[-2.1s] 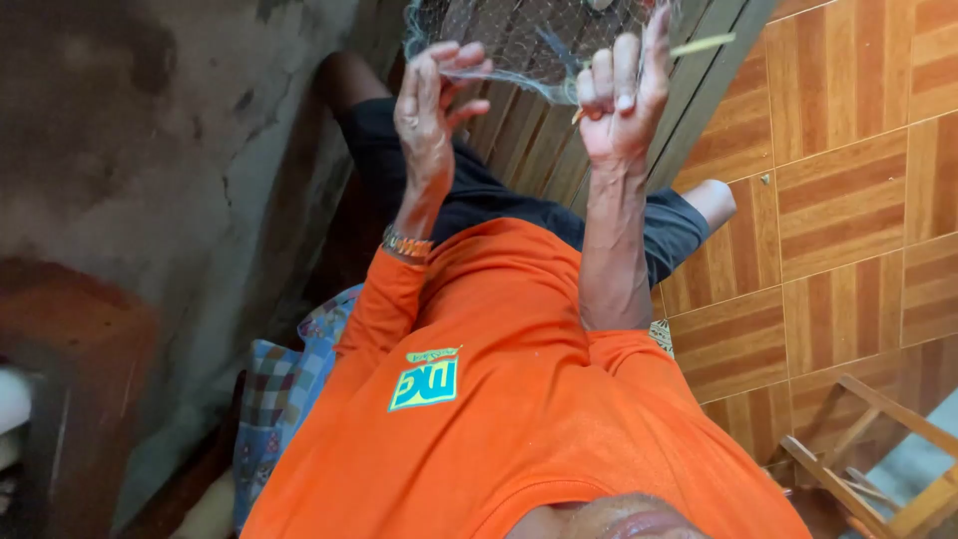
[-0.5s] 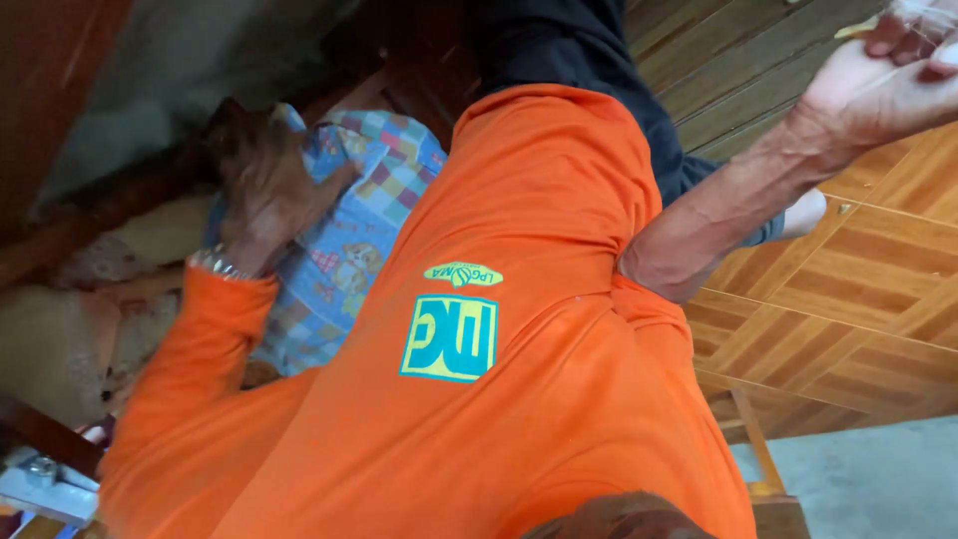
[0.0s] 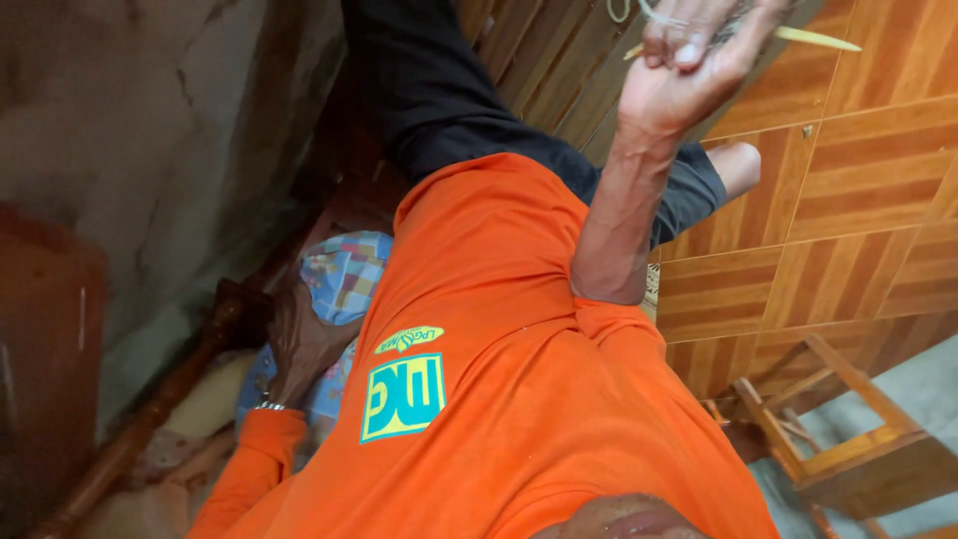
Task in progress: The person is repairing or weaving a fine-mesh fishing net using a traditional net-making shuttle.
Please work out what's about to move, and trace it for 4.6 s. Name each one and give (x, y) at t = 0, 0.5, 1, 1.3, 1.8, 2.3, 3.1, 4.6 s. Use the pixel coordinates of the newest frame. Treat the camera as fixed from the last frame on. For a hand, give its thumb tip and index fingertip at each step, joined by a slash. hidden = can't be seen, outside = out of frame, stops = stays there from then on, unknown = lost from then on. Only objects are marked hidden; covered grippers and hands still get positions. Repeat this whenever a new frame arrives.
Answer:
fine-mesh fishing net: (681, 12) outside outside outside (508, 49) (457, 69) outside (565, 71)
pale yellow netting shuttle: (756, 33) outside outside (645, 29) (566, 99) (544, 150) (651, 134) (689, 153)
blue checkered pillow: (314, 329) (319, 349) (285, 306) (269, 323) stops
left hand: (363, 339)/(308, 295) (348, 366)/(344, 364) (415, 230)/(369, 176) (402, 149)/(386, 137) (431, 82)/(518, 63) (392, 74)/(432, 41) (414, 3)/outside (435, 73)/(452, 76)
right hand: (779, 2)/(715, 35) outside outside outside (529, 54)/(598, 6) (539, 103)/(503, 98) (678, 91)/(703, 24) (701, 103)/(700, 75)

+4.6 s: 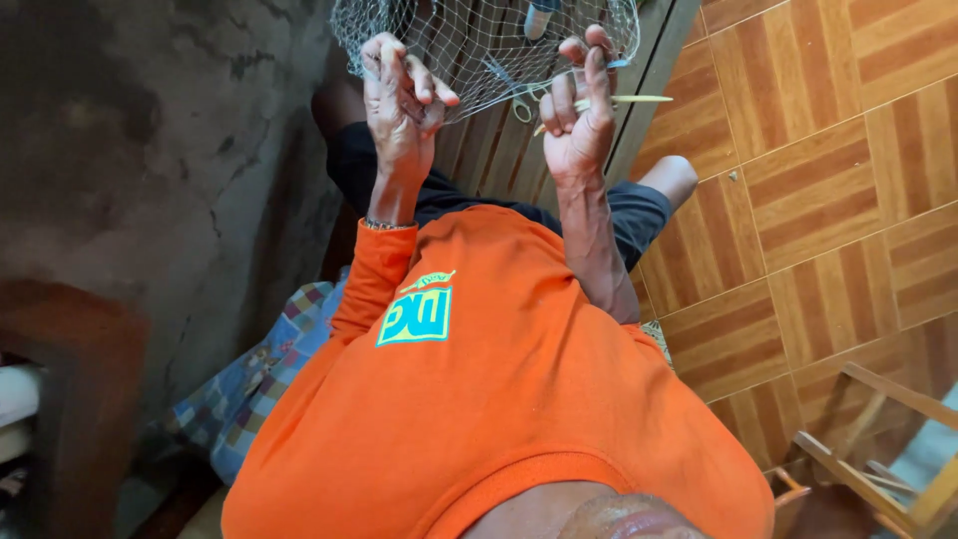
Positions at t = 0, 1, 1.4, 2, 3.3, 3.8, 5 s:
fine-mesh fishing net: (486, 45) (493, 48) (504, 56) (505, 71) (514, 73) (521, 61) (510, 59)
pale yellow netting shuttle: (603, 102) (621, 117) (611, 115) (603, 116) (610, 122) (612, 122) (632, 117)
left hand: (387, 55)/(402, 60) (391, 47)/(405, 46) (472, 58)/(482, 66) (452, 59)/(463, 64) (467, 57)/(484, 66) (524, 96)/(524, 94) (411, 57)/(428, 63)
right hand: (599, 59)/(589, 36) (626, 70)/(617, 40) (603, 69)/(593, 42) (595, 70)/(581, 49) (601, 78)/(588, 56) (605, 78)/(590, 57) (636, 70)/(624, 45)

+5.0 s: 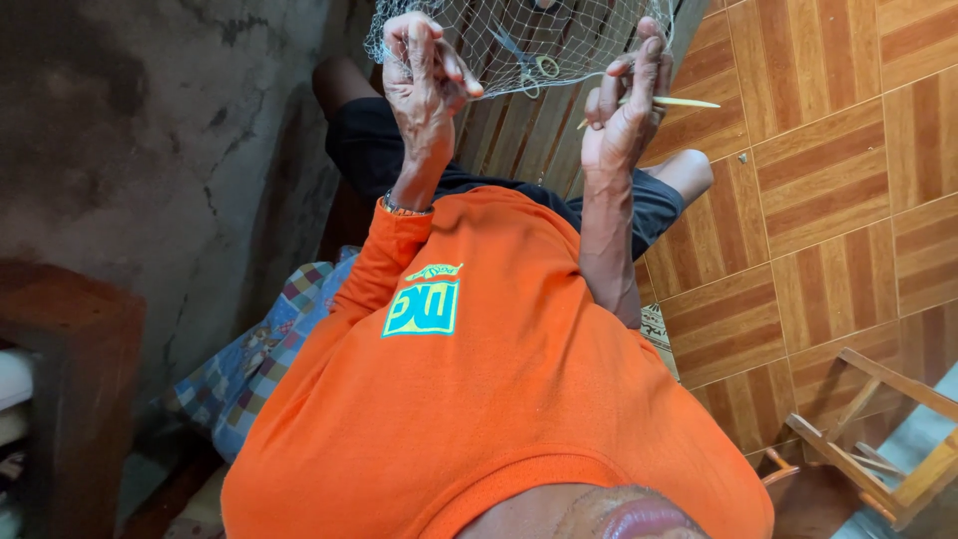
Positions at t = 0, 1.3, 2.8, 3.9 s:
fine-mesh fishing net: (524, 37) (524, 26) (453, 25) (430, 27)
pale yellow netting shuttle: (650, 102) (635, 83) (550, 79) (597, 73)
left hand: (418, 34)/(437, 40) (468, 62)/(472, 73) (436, 76)/(465, 70) (427, 58)/(410, 76)
right hand: (657, 51)/(645, 23) (638, 33)/(626, 8) (490, 52)/(482, 59) (574, 40)/(556, 40)

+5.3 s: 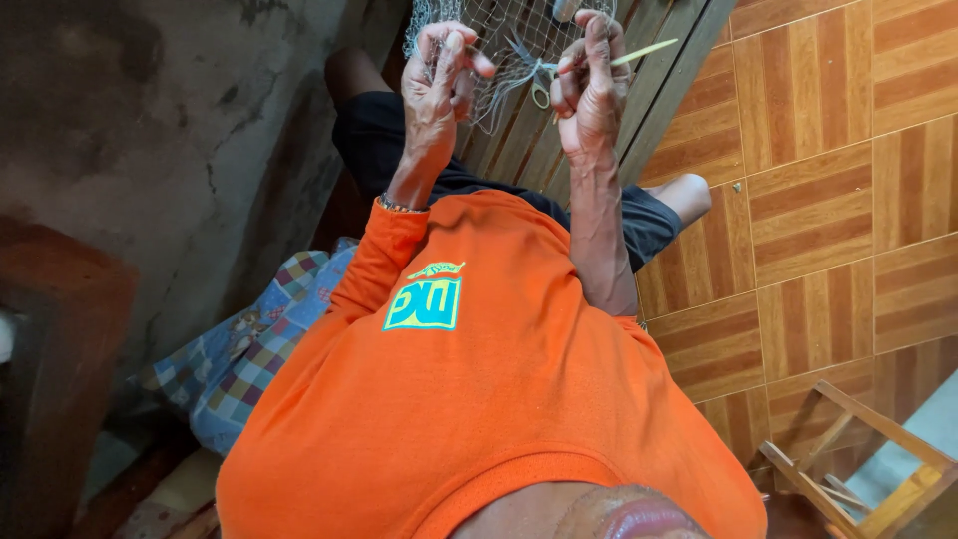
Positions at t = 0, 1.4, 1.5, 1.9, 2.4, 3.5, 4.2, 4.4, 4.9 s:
fine-mesh fishing net: (509, 42) (515, 38) (515, 36) (510, 25) (515, 26) (502, 24) stops
pale yellow netting shuttle: (614, 63) (622, 90) (622, 90) (619, 91) (617, 93) (608, 92) stops
left hand: (454, 42)/(470, 43) (446, 50)/(471, 50) (445, 49)/(468, 50) (445, 51)/(466, 52) (442, 43)/(455, 57) (427, 32)/(449, 42) (430, 37)/(449, 45) (433, 38)/(454, 46) (422, 35)/(443, 45)
right hand: (599, 29)/(579, 22) (613, 48)/(595, 37) (611, 48)/(595, 36) (610, 49)/(595, 36) (607, 49)/(591, 37) (596, 50)/(579, 39) (595, 50)/(580, 38) (599, 51)/(582, 40) (598, 57)/(575, 46)

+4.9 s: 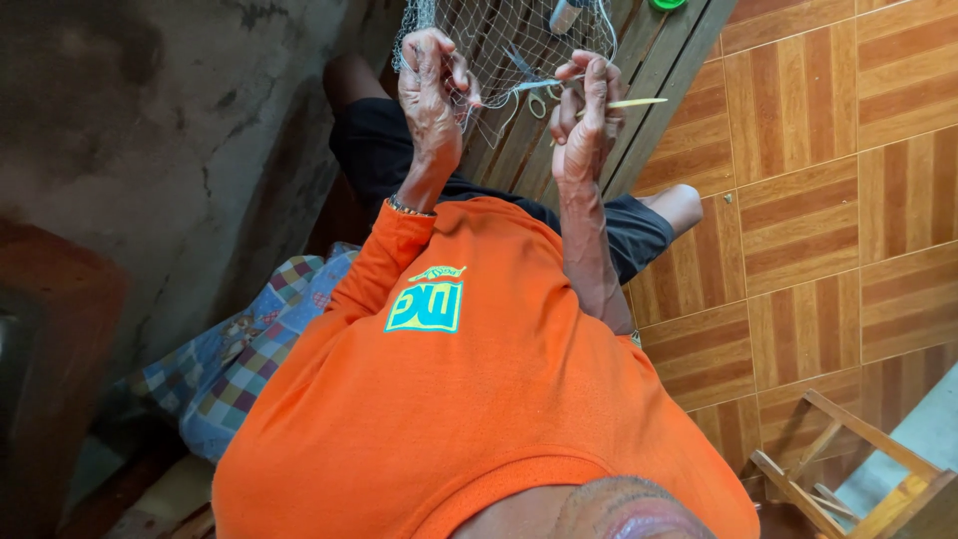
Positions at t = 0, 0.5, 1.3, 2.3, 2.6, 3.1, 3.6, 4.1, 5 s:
fine-mesh fishing net: (501, 39) (494, 26) outside outside outside outside (578, 42) (569, 57) (549, 61)
pale yellow netting shuttle: (606, 105) (602, 106) (621, 103) (642, 91) (631, 103) (657, 104) (700, 102) (693, 114) (667, 102)
left hand: (428, 45)/(448, 55) (431, 47)/(452, 62) (453, 43)/(467, 52) (458, 39)/(473, 42) (467, 49)/(484, 60) (477, 36)/(491, 44) (505, 29)/(529, 25) (498, 32)/(516, 43) (464, 58)/(488, 67)
right hand: (599, 70)/(576, 59) (584, 80)/(574, 67) (605, 70)/(594, 58) (624, 54)/(614, 37) (614, 65)/(606, 51) (645, 67)/(638, 50) (693, 60)/(669, 76) (700, 75)/(697, 69) (656, 63)/(653, 48)

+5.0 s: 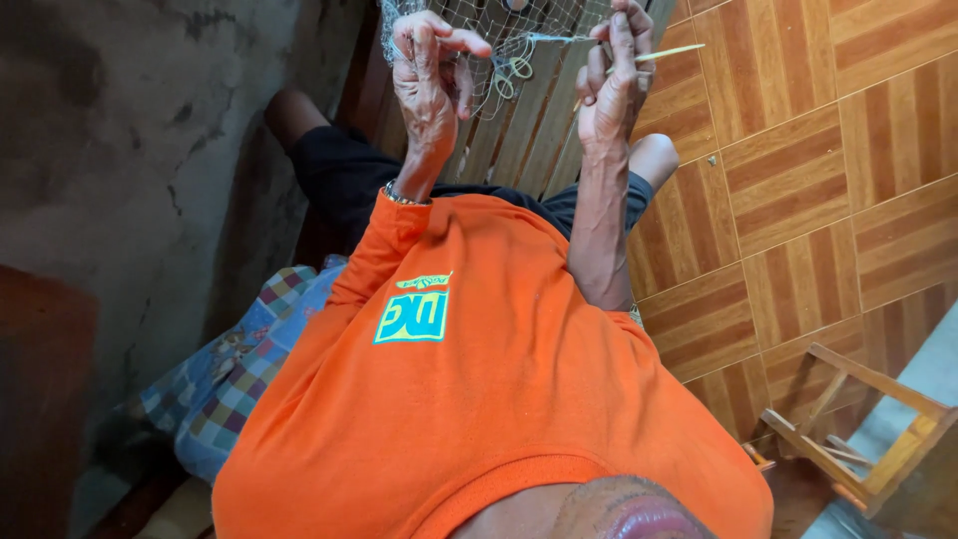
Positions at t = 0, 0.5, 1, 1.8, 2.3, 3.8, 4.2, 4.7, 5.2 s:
fine-mesh fishing net: (509, 30) (487, 25) (476, 26) (382, 40) (409, 37) (424, 16) (539, 19) (540, 34) (403, 32)
pale yellow netting shuttle: (636, 60) (611, 56) (577, 65) outside (592, 56) (580, 81) (580, 91) (556, 98) (528, 21)
left hand: (419, 34)/(445, 42) (393, 37)/(424, 45) (349, 35)/(390, 59) (251, 35)/(212, 9) (244, 17)/outside outside outside (498, 12)/(565, 37) (294, 54)/(317, 46)
right hand: (620, 21)/(616, 6) (593, 18)/(587, 1) (565, 50)/(559, 45) outside (617, 13)/outside (593, 37)/outside (591, 52)/outside (556, 58)/(555, 8) outside/(531, 10)

